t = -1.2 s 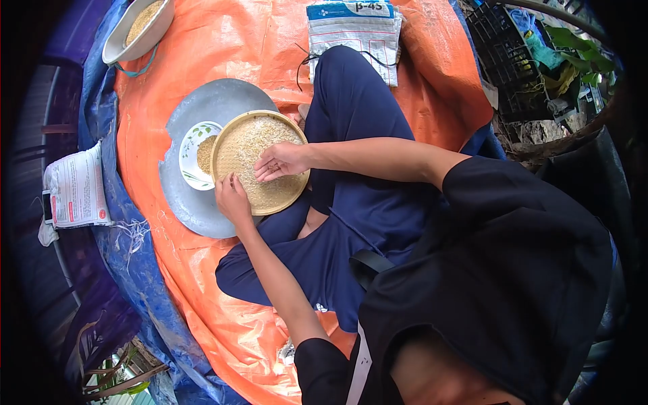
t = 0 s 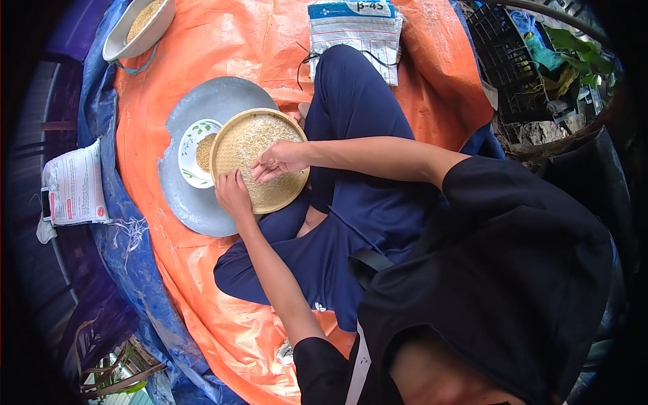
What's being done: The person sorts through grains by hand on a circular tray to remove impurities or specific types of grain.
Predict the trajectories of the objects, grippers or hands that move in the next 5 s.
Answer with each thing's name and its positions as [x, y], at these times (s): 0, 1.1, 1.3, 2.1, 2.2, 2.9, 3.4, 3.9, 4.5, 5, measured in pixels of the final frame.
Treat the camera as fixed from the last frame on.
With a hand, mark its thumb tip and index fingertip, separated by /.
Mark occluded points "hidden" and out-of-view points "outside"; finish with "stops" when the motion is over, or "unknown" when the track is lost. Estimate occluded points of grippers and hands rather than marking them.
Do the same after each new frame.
left hand: [239, 172]/[236, 170] [230, 178]/[225, 178] [228, 181]/[221, 182] [237, 176]/[235, 177] [237, 176]/[235, 177] [253, 172]/[253, 172] [259, 174]/[255, 171] [257, 175]/[254, 176] [249, 172]/[248, 171] [215, 205]/[211, 208]
right hand: [262, 163]/[254, 167] [262, 150]/[256, 162] [264, 156]/[260, 167] [268, 165]/[265, 176] [267, 166]/[265, 176] [268, 153]/[262, 166] [269, 151]/[263, 163] [271, 147]/[265, 156] [269, 151]/[261, 166] [209, 146]/[207, 154]

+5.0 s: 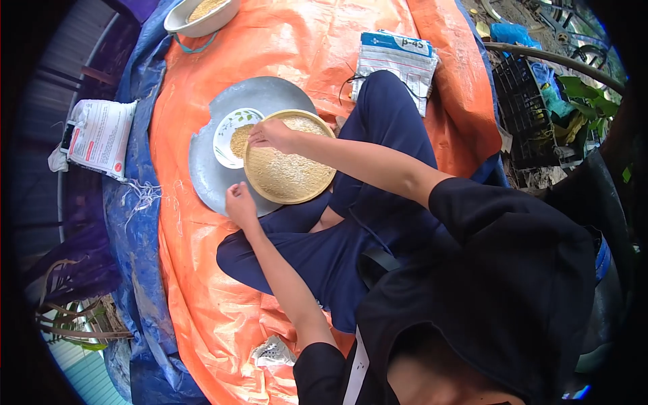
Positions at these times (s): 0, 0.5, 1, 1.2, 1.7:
round woven bamboo tray: [290, 157] [290, 155] [286, 151] [286, 157] [326, 199]
left hand: [242, 182]/[236, 185] [263, 184]/[260, 185] [261, 183]/[256, 186] [251, 186]/[231, 188] [286, 184]/[251, 170]
right hand: [253, 127]/[247, 135] [240, 100]/[236, 104] [419, 57]/[406, 54] [474, 51]/[461, 43] [524, 60]/[509, 46]

